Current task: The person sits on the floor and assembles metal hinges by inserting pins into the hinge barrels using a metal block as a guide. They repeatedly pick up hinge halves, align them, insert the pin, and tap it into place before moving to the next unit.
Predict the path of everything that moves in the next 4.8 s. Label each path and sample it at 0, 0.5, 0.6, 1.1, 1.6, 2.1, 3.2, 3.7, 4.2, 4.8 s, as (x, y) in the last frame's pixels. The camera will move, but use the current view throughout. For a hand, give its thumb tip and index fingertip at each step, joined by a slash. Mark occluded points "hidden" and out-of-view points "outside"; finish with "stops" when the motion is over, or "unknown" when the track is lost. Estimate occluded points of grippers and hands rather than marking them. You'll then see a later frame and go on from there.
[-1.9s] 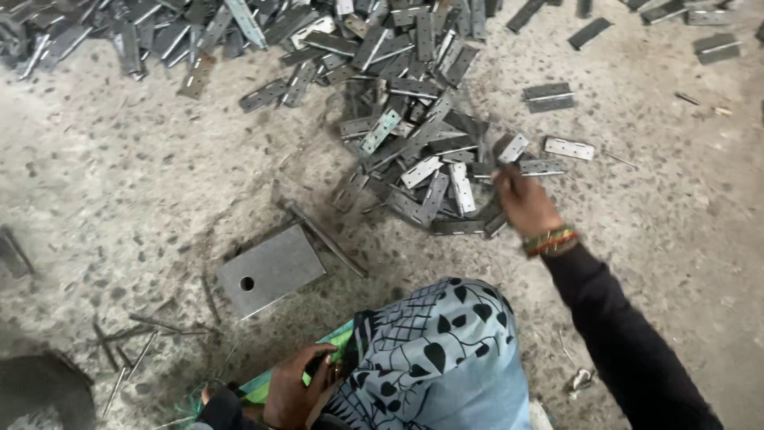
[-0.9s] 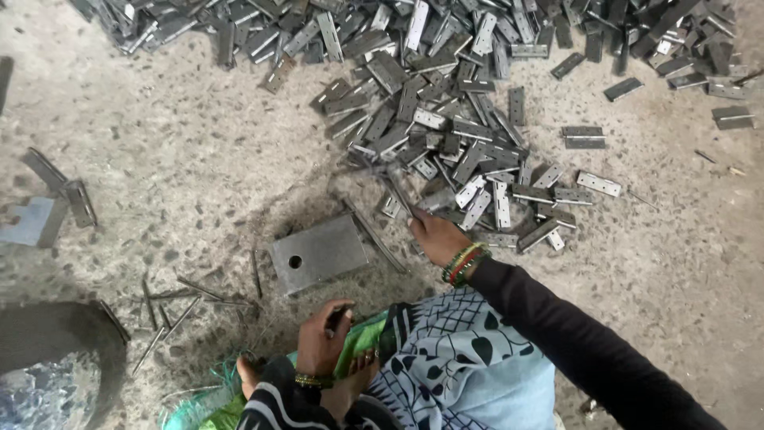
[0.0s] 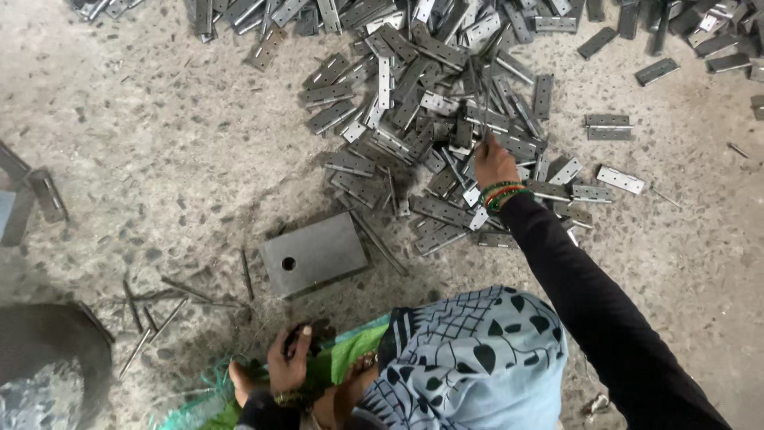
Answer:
bent wire hook: (482, 105) (519, 209) (518, 216) (520, 222) (668, 108) hidden hidden (621, 179) (625, 169) (630, 158)
left hand: (307, 331)/(307, 326) (287, 340)/(290, 322) (274, 326)/(276, 307) (397, 199)/(402, 188) (471, 160)/(482, 131) (453, 171)/(465, 137) (453, 173)/(463, 138) (460, 178)/(472, 143) (463, 173)/(474, 138) (461, 171)/(472, 137)
right hand: (483, 145)/(488, 135) (521, 230)/(529, 202) (527, 253)/(531, 227) (528, 251)/(532, 230) (654, 145)/(667, 129) (625, 99)/(631, 84) (657, 50)/(655, 42) (619, 217)/(622, 210) (665, 61)/(660, 60) (626, 205)/(628, 197)

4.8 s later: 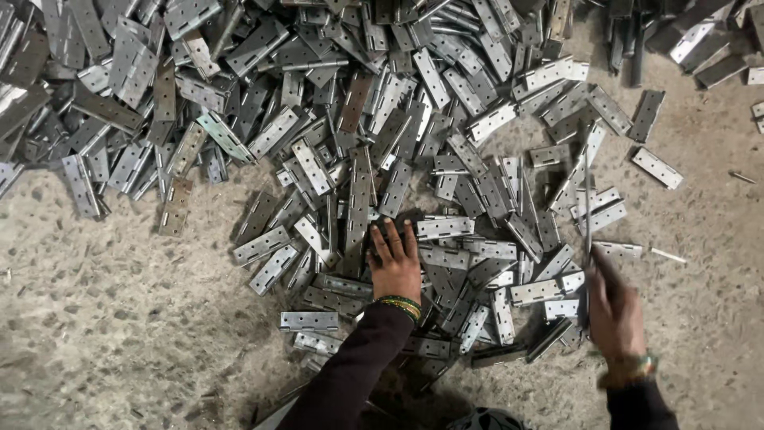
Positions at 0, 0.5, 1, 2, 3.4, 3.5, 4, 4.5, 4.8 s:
bent wire hook: (589, 205) (578, 55) (494, 233) (506, 189) (248, 334) (286, 296) (387, 298) (250, 397) (130, 413)
left hand: (405, 257)/(404, 221) (409, 257)/(406, 224) (408, 249)/(397, 214) (370, 346)/(373, 327) (262, 349)/(254, 328) (292, 310)/(287, 270) (375, 328)/(374, 289) (250, 426)/(245, 397) outside/(137, 424)
right hand: (593, 273)/(597, 250) (591, 89)/(581, 76) (513, 305)/(517, 280) (501, 215)/(501, 201) outside/(345, 424) outside/(343, 421) (335, 423)/(339, 404) outside/(336, 410) (331, 329)/(350, 310)

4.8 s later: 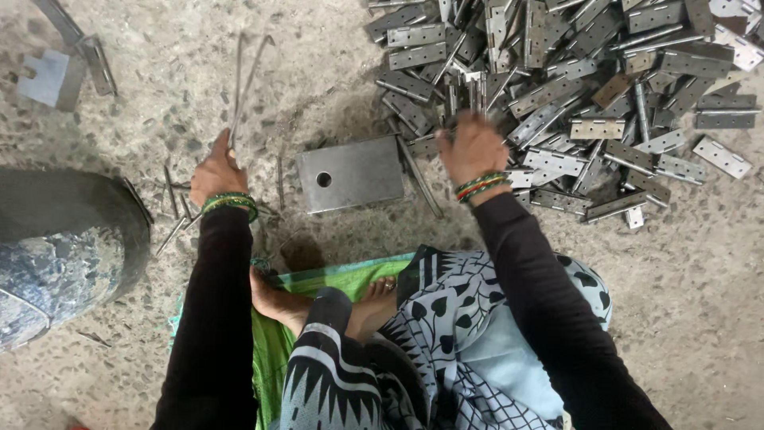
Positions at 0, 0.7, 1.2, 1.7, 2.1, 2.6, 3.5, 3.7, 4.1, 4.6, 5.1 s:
bent wire hook: (241, 102) (220, 149) stops
stack of metal hinges: hidden (331, 181) (340, 232) (345, 231) (350, 236) (332, 228) (321, 225) (321, 224) (326, 229) (327, 226) (309, 219)
metal hinge: hidden hidden (508, 55) (399, 143) (382, 180) (333, 218) hidden hidden hidden hidden hidden
metal hinge: hidden hidden hidden hidden hidden (439, 140) (438, 137) (446, 137) (423, 108) (368, 138) (312, 212)
left hand: (234, 160)/(219, 131) (335, 180)/(341, 175) (333, 223)/(351, 219) (335, 226)/(348, 224) (346, 225)/(354, 221) (268, 252)/(290, 234) (318, 218)/(327, 214) (321, 221)/(328, 215) (322, 219)/(331, 214) (321, 219)/(336, 213) (313, 220)/(321, 211)
right hand: (442, 136)/(465, 131) (424, 132)/(435, 127) (494, 64)/(509, 56) (391, 160)/(407, 150) (377, 193)/(398, 191) (354, 225)/(362, 219) (451, 146)/(450, 111) (461, 146)/(468, 126) (433, 118)/(439, 112) (382, 165)/(383, 159) (327, 245)/(337, 226)

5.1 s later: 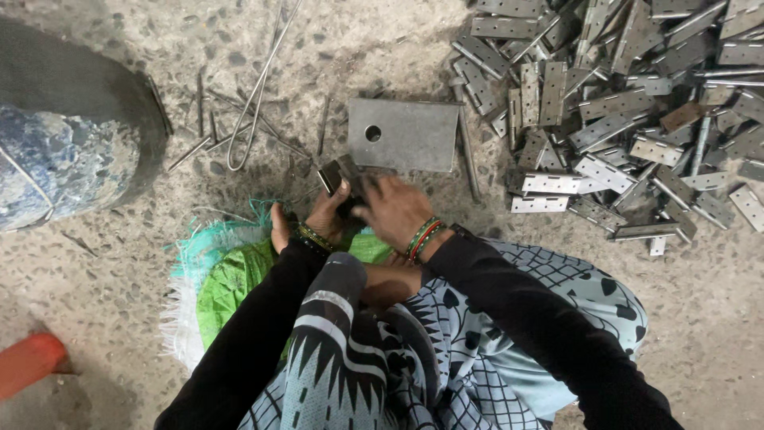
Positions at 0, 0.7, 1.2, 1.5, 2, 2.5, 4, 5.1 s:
stack of metal hinges: (341, 183) (355, 204) (354, 191) (357, 194) (356, 185) (346, 189) (360, 190) (357, 189)
metal hinge: hidden (493, 87) (439, 134) (419, 132) (377, 173) hidden hidden hidden
metal hinge: hidden hidden (483, 90) (483, 90) (483, 90) (483, 90) (483, 90) (437, 134)
left hand: (347, 185)/(355, 177) (366, 218)/(362, 191) (356, 185)/(364, 184) (358, 184)/(368, 186) (364, 188)/(367, 184) (354, 188)/(355, 184) (339, 187)/(362, 178) (358, 189)/(363, 186)
right hand: (359, 215)/(372, 197) (502, 87)/(511, 73) (456, 123)/(453, 145) (437, 144)/(439, 151) (394, 181)/(397, 171) (457, 147)/(464, 140) (409, 154)/(425, 130) (445, 150)/(453, 127)

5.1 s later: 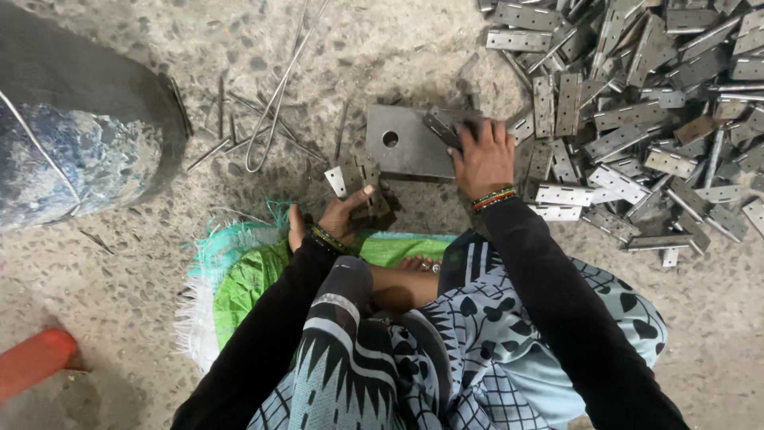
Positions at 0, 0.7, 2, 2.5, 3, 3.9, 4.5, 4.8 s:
metal hinge: (443, 131) (366, 182) hidden hidden hidden hidden hidden hidden
metal hinge: hidden hidden (452, 129) (465, 97) (453, 136) (369, 183) hidden hidden
metal hinge: hidden hidden hidden hidden hidden hidden (506, 177) (431, 202)
right hand: (451, 148)/(459, 125) (523, 158)/(583, 127) (459, 144)/(477, 126) (478, 123)/(466, 90) (455, 156)/(474, 130) (456, 167)/(468, 153) (557, 150)/(553, 150) (465, 200)/(473, 176)

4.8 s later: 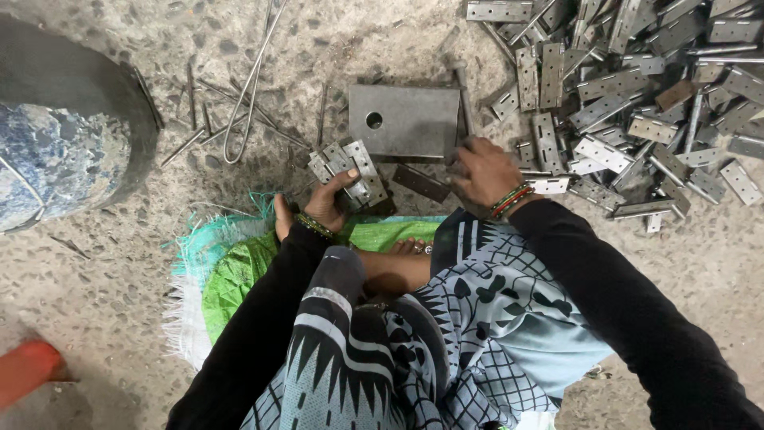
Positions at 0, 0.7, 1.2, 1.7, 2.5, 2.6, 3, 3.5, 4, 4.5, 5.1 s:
bolt-shaped metal hammer: (464, 110) (464, 110) (464, 110) (464, 110) (472, 84) (487, 59) (398, 95) (460, 82) (504, 134) stops
stack of metal hinges: (350, 176) (349, 177) (351, 179) (343, 173) (417, 119) (415, 119) (407, 116) (401, 114) (135, 85) hidden hidden
metal hinge: (421, 183) (409, 172) (413, 138) (367, 171) hidden hidden hidden hidden hidden hidden hidden
left hand: (350, 174)/(354, 168) (348, 172)/(351, 163) (349, 176)/(352, 166) (352, 185)/(357, 170) (430, 146)/(424, 100) (430, 144)/(424, 98) (421, 135)/(419, 97) (415, 139)/(409, 105) (201, 114)/(195, 91) (140, 97)/(92, 84) (237, 77)/(190, 36)
right hand: (455, 179)/(462, 154) (425, 179)/(435, 178) (435, 146)/(436, 147) (366, 247)/(361, 199) (497, 105)/(484, 119) (520, 98)/(504, 109) (448, 156)/(447, 162) (475, 132)/(481, 142) (472, 149)/(483, 146) (536, 150)/(558, 140) (503, 96)/(494, 85)

